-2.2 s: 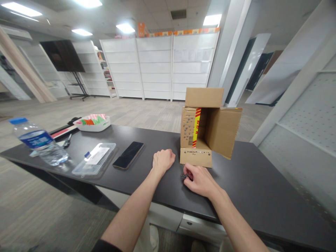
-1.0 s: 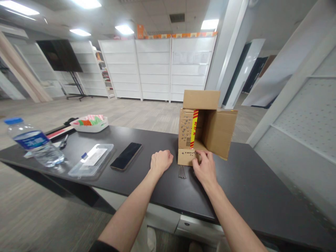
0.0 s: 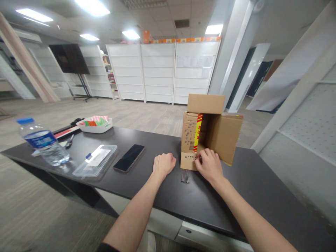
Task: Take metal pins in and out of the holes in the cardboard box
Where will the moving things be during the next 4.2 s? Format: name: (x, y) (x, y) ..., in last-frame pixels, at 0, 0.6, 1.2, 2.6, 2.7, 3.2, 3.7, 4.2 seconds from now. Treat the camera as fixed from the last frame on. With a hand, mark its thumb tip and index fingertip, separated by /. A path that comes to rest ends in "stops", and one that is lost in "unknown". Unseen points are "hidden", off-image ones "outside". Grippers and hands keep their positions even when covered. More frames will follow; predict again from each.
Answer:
long metal pin: hidden hidden hidden hidden hidden (194, 156) (187, 167) hidden
right hand: (199, 158)/(199, 159) (199, 158)/(199, 158) (199, 158)/(199, 157) (199, 160)/(194, 156) (198, 159)/(194, 156) (196, 160)/(192, 155) (188, 166)/(185, 165) (183, 170)/(182, 172)

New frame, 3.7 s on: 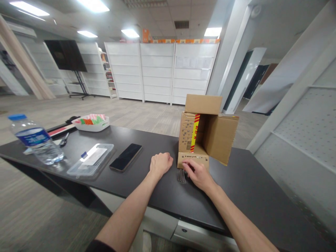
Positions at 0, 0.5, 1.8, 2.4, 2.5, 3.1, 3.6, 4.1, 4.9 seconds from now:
long metal pin: hidden (189, 200) (192, 199) (188, 183) (188, 183) (185, 180) (184, 180) (184, 179) hidden
long metal pin: (184, 167) hidden (186, 176) (186, 176) (186, 176) hidden hidden hidden hidden
right hand: (185, 166)/(182, 165) (179, 170)/(179, 172) (199, 199)/(197, 200) (194, 184)/(192, 183) (194, 186)/(191, 183) (190, 185)/(187, 181) (188, 184)/(184, 181) (188, 183)/(186, 182) (179, 188)/(176, 174)

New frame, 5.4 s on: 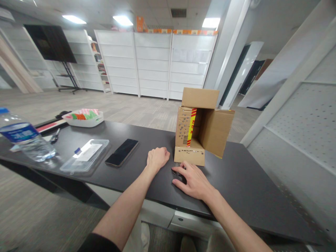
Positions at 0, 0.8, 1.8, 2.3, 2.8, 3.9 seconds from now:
right hand: (174, 181)/(173, 171) (178, 178)/(176, 172) (189, 161)/(188, 159) (190, 152)/(188, 145) (188, 156)/(186, 148) (188, 157)/(186, 153)

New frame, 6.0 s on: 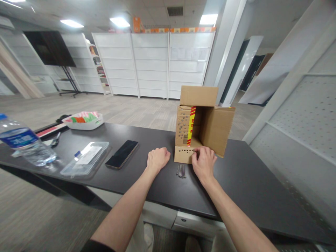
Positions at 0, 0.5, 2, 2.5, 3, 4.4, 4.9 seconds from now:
right hand: (197, 153)/(196, 152) (196, 153)/(196, 151) (196, 151)/(194, 151) (195, 154)/(193, 152) (195, 152)/(194, 151) (187, 166)/(186, 166) (186, 170)/(186, 169)

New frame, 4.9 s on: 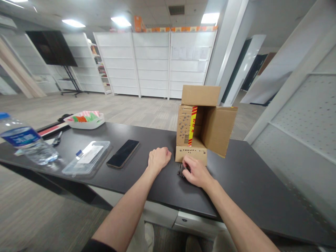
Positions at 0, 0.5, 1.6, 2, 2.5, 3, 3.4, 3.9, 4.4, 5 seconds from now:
right hand: (187, 170)/(187, 169) (186, 172)/(185, 172) (189, 163)/(185, 165) (188, 167)/(185, 167) (188, 169)/(185, 167) (189, 169)/(184, 167) (192, 171)/(186, 170) (190, 174)/(186, 175) (190, 174)/(186, 175) (188, 179)/(185, 174)

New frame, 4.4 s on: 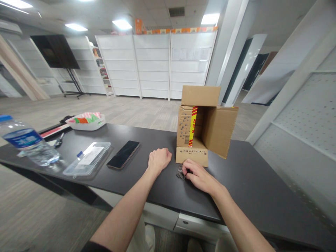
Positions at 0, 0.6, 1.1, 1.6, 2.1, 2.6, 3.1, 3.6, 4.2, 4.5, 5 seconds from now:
right hand: (190, 176)/(187, 176) (189, 181)/(186, 175) (189, 179)/(184, 175) (183, 180)/(176, 171) (181, 179)/(178, 175) (182, 178)/(177, 174) (179, 176)/(177, 173) (183, 177)/(178, 172) (185, 179)/(177, 173) stops

